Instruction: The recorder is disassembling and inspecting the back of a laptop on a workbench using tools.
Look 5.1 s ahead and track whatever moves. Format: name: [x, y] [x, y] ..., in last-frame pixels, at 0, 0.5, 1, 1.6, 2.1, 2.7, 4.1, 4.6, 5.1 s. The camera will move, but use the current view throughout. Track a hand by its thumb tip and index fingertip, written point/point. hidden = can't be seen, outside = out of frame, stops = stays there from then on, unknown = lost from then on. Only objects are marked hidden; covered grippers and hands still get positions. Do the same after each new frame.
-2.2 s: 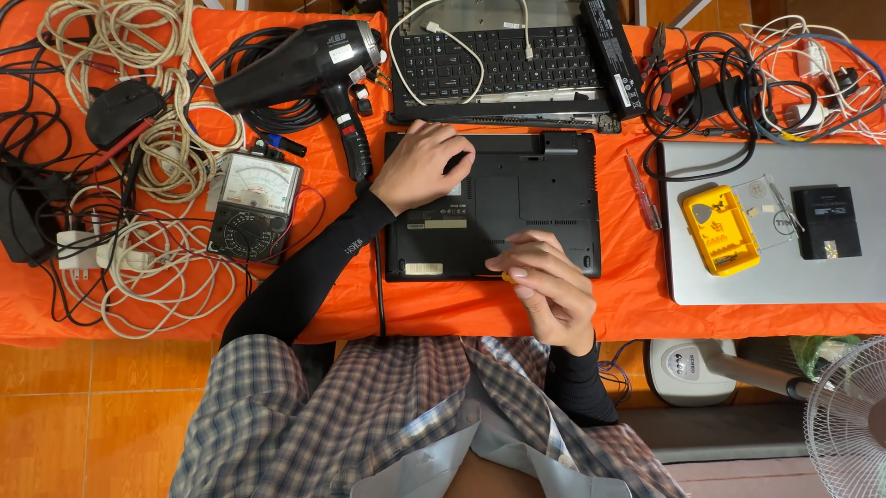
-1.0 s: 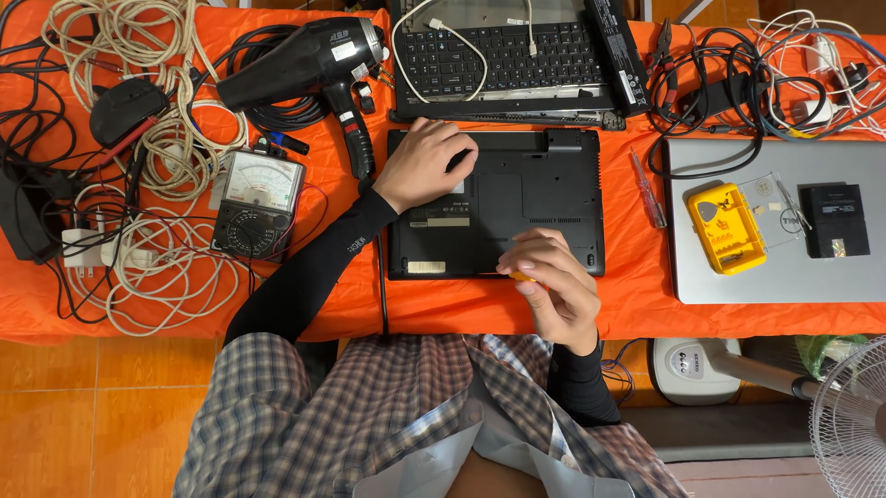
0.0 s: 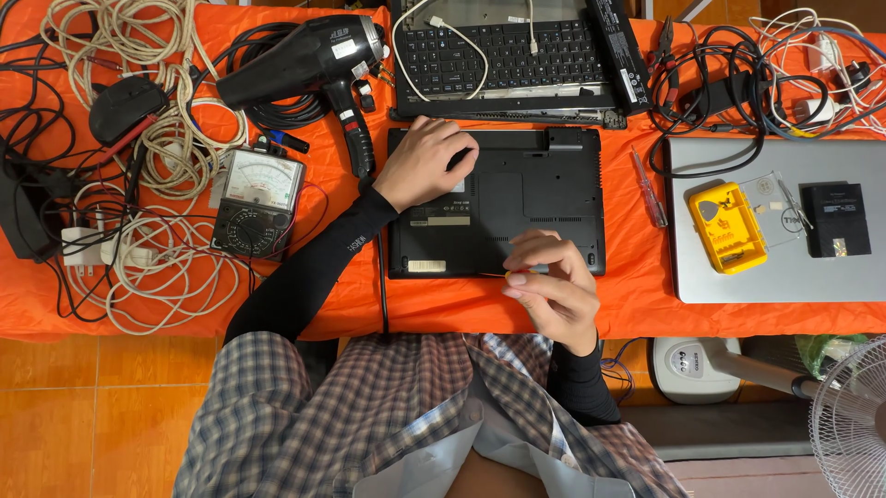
right hand: [506, 294]/[510, 282] [498, 296]/[507, 278] [499, 297]/[511, 273] [501, 294]/[512, 271] [504, 293]/[514, 270] [502, 297]/[512, 272] [518, 292]/[518, 277] [518, 284]/[523, 260] [523, 278]/[537, 251]

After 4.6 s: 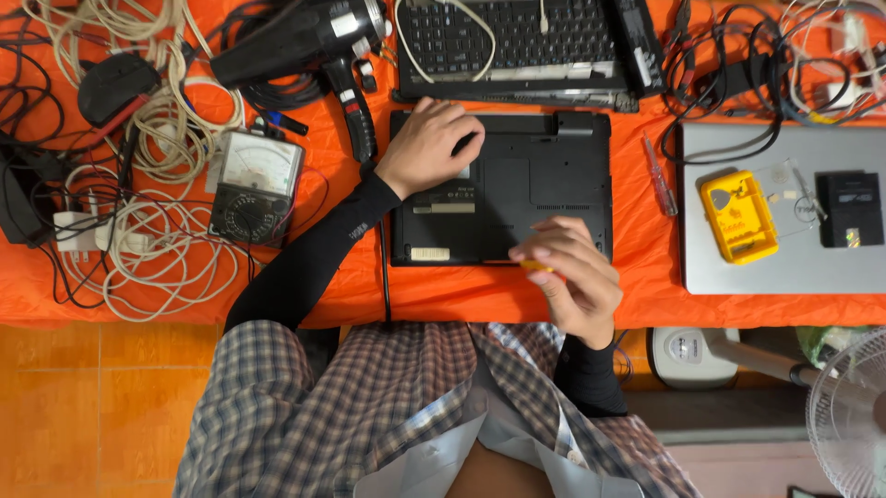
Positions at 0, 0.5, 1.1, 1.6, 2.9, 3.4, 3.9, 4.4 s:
yellow and red screwdriver: [526, 264] [526, 251] [546, 253] [772, 248] [813, 247] [745, 218] [700, 124] [689, 113]
right hand: [525, 273]/[531, 249] [530, 268]/[546, 241] [562, 276]/[588, 244] [834, 268]/outside [868, 287]/[848, 280] [794, 220]/[797, 217] [746, 118]/[717, 121] [724, 101]/[708, 102]

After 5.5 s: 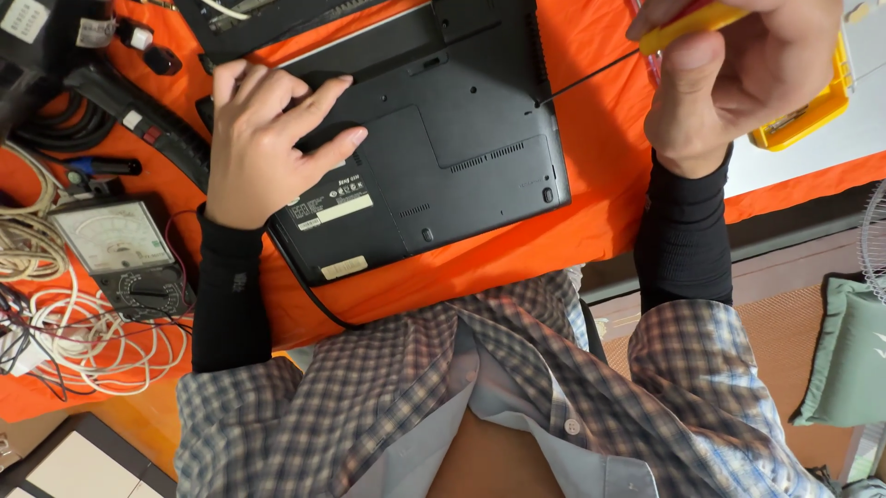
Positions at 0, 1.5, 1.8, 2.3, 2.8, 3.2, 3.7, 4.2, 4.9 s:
yellow and red screwdriver: [648, 46] [598, 73] [595, 94] [576, 89] [556, 108] [541, 80] [564, 55] [565, 63] [571, 47]
left hand: [353, 134]/[339, 91] [522, 192]/[511, 121] [516, 182]/[500, 113] [521, 193]/[492, 125] [518, 195]/[495, 129] [512, 169]/[497, 133] [514, 175]/[481, 127] [507, 173]/[484, 130] [501, 175]/[487, 135]
right hand: [686, 63]/outside [591, 125]/[624, 92] [594, 129]/[637, 111] [583, 125]/[640, 96] [563, 149]/[599, 87] [549, 75]/[567, 22] [612, 48]/outside [591, 60]/outside [589, 34]/outside

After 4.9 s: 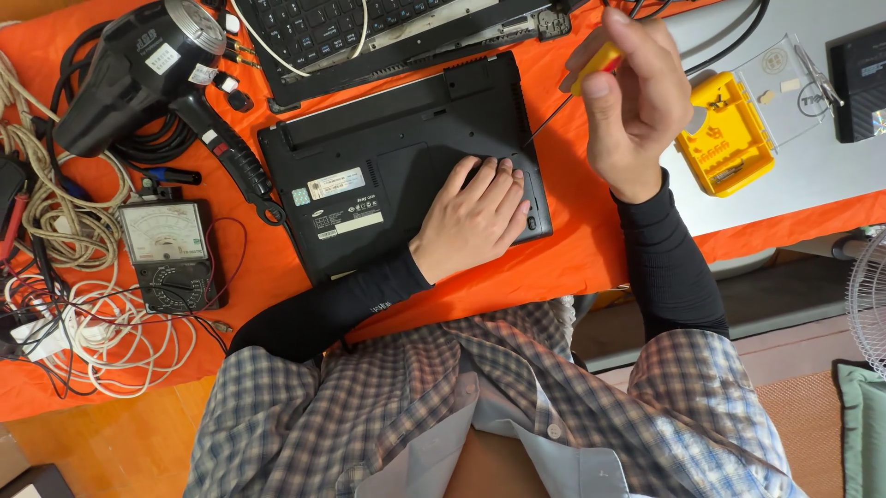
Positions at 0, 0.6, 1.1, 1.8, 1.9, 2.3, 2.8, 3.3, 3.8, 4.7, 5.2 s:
yellow and red screwdriver: [577, 86] [581, 88] [587, 87] [592, 69] [586, 74] [588, 72] [589, 70] [566, 119] [564, 125] [522, 185] [537, 196]
left hand: [522, 205]/[512, 173] [524, 212]/[515, 183] [524, 217]/[519, 187] [525, 212]/[518, 177] [524, 211]/[516, 177] [522, 206]/[517, 176] [520, 207]/[516, 175] [520, 208]/[514, 176] [521, 208]/[514, 175] [519, 211]/[514, 189] [516, 212]/[513, 191]
right hand: [590, 77]/[608, 19] [593, 79]/[612, 26] [590, 82]/[618, 26] [588, 71]/outside [570, 79]/[617, 4] [605, 55]/outside [586, 74]/[619, 1] [563, 129]/[579, 86] [565, 139]/[579, 101] [531, 201]/[534, 190] [536, 198]/[533, 207]

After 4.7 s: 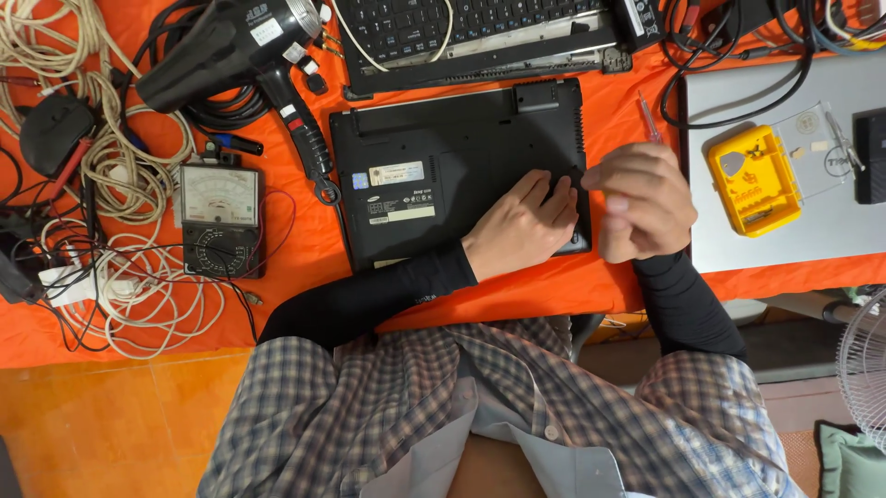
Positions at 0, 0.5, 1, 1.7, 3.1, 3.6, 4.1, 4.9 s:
yellow and red screwdriver: [598, 190] [604, 204] [628, 168] [636, 170] [621, 155] [651, 150] [651, 150] [662, 160]
left hand: [564, 222]/[563, 201] [561, 222]/[561, 202] [563, 223]/[566, 192] [562, 247]/[565, 210] [406, 392]/[411, 384] [571, 273]/[570, 237] [597, 241]/[578, 213] [596, 232]/[573, 217]
right hand: [602, 206]/[611, 195] [599, 207]/[602, 212] [641, 185]/[654, 161] [626, 177]/[646, 155] [611, 154]/[632, 139] [635, 145]/[658, 126] [647, 137]/[667, 118] [663, 159]/[700, 133]

